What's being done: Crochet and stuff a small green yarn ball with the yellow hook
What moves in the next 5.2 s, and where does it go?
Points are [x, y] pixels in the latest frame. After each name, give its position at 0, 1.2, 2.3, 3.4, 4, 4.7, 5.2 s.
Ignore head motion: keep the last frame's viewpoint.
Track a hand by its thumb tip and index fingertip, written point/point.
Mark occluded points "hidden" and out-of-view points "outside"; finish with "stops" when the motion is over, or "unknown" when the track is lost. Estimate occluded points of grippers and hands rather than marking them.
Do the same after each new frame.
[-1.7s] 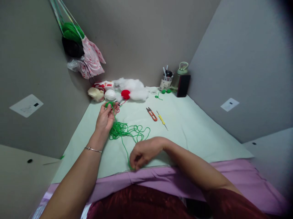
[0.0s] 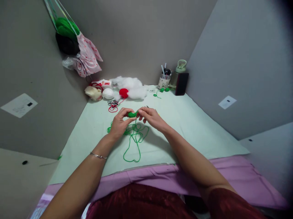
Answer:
small green crocheted ball: [132, 114] [136, 118] [131, 114] [130, 113] [129, 113] [124, 109] [127, 110]
yellow crochet hook: hidden hidden [159, 101] [155, 105] [159, 104] [140, 131] [146, 125]
left hand: [136, 117]/[134, 114] [141, 122]/[139, 119] [136, 117]/[131, 113] [135, 115]/[130, 111] [135, 115]/[130, 112] [130, 110]/[124, 108] [132, 112]/[127, 109]
right hand: [137, 111]/[137, 116] [137, 108]/[140, 116] [163, 100]/[159, 102] [156, 104]/[153, 107] [153, 106]/[150, 109] [133, 139]/[136, 141] [141, 119]/[142, 129]

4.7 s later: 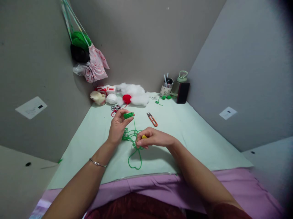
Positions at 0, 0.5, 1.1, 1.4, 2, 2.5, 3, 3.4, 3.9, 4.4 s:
small green crocheted ball: [129, 115] [131, 116] [135, 120] stops
yellow crochet hook: [144, 137] [151, 132] [152, 129] [160, 118] [164, 111] stops
left hand: [134, 117]/[129, 114] [137, 119]/[131, 115] [141, 123]/[136, 119] stops
right hand: [136, 145]/[139, 148] [145, 126]/[145, 136] [149, 122]/[145, 131] [157, 110]/[155, 118] [160, 111]/[161, 112] [159, 112]/[159, 113] [157, 113]/[158, 115] [158, 111]/[159, 114] stops

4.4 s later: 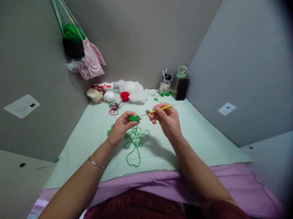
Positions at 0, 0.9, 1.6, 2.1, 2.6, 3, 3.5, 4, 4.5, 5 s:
small green crocheted ball: [135, 119] [137, 121] [139, 123] [135, 120] [134, 118] [135, 118] [136, 119] stops
yellow crochet hook: [161, 109] [152, 116] [153, 115] [166, 111] [162, 114] [166, 113] [165, 114] [165, 115] [161, 116] [153, 124]
left hand: [138, 121]/[136, 118] [141, 124]/[139, 120] [142, 125]/[141, 123] [137, 120]/[138, 120] [138, 120]/[136, 117] [139, 121]/[135, 117] [139, 122]/[136, 117] [139, 122]/[136, 118] [140, 123]/[136, 118] [142, 123]/[139, 117]
right hand: [156, 107]/[157, 110] [142, 119]/[143, 121] [143, 121]/[145, 124] [164, 101]/[155, 116] [154, 112]/[148, 121] [155, 109]/[150, 114] [152, 111]/[148, 117] [152, 113]/[148, 117] [148, 115]/[144, 114] [140, 122]/[134, 121]

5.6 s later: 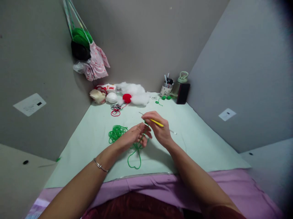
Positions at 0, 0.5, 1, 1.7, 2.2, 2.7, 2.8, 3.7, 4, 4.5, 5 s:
small green crocheted ball: [146, 123] [148, 120] [153, 133] [149, 138] [147, 140] [147, 141] [148, 141] [146, 144] [145, 142] [146, 144] [145, 147]
yellow crochet hook: [157, 122] [160, 114] [170, 129] [171, 150] [170, 146] [170, 140] [170, 139] [173, 146] [172, 146] [173, 139] [175, 136]
loose green yarn: [120, 134] [131, 137] [130, 140] [117, 133] [118, 133] stops
left hand: [147, 124]/[150, 131] [117, 104]/[115, 118] [144, 129]/[145, 125] [151, 140]/[148, 125] [152, 143]/[144, 120] [152, 144]/[142, 121] [153, 146]/[144, 122] [151, 148]/[142, 123] [150, 145]/[143, 124] [150, 149]/[146, 126] [149, 152]/[148, 133]
right hand: [147, 119]/[142, 119] [151, 113]/[148, 114] [158, 126]/[153, 126] [155, 135]/[153, 132] [152, 139]/[149, 133] [156, 136]/[153, 135] [157, 136]/[154, 135] [156, 140]/[154, 139] [157, 139]/[156, 138] [162, 138]/[157, 137] [164, 139]/[159, 141]

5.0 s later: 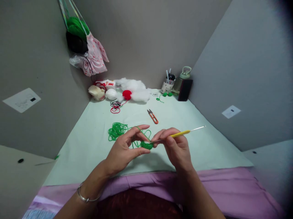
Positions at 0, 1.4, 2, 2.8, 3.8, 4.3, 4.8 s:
small green crocheted ball: [146, 145] [145, 144] [148, 149] [148, 149] [148, 150] [145, 150] [144, 153]
yellow crochet hook: [178, 134] [183, 151] [178, 185] [190, 157] [183, 158] [183, 146] [181, 143]
left hand: [151, 151]/[149, 131] [150, 147]/[143, 127] [150, 152]/[144, 130] [153, 151]/[148, 127] [148, 149]/[149, 132] [144, 148]/[147, 135] [142, 150]/[149, 138]
right hand: [166, 137]/[161, 139] [163, 148]/[156, 146] [156, 156]/[150, 154] [165, 152]/[161, 149] [161, 149]/[157, 146] [168, 144]/[163, 145] [169, 144]/[165, 146]

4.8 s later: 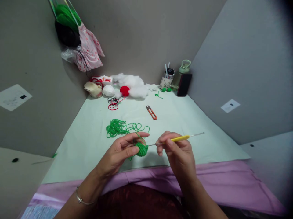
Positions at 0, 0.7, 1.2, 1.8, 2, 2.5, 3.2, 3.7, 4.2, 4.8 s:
yellow crochet hook: [178, 139] [175, 140] [175, 138] [179, 142] [183, 159] [184, 162] [187, 167] [179, 140] [166, 170] [177, 135]
left hand: [139, 147]/[146, 135] [145, 154]/[147, 134] [149, 155]/[147, 134] [147, 156]/[148, 136] [147, 154]/[147, 134] [150, 149]/[146, 133] [146, 152]/[146, 131] [143, 157]/[148, 142] [145, 147]/[144, 129] [143, 150]/[147, 136]
right hand: [166, 140]/[162, 142] [162, 141]/[156, 144] [161, 140]/[157, 142] [161, 147]/[154, 150] [159, 154]/[151, 153] unknown

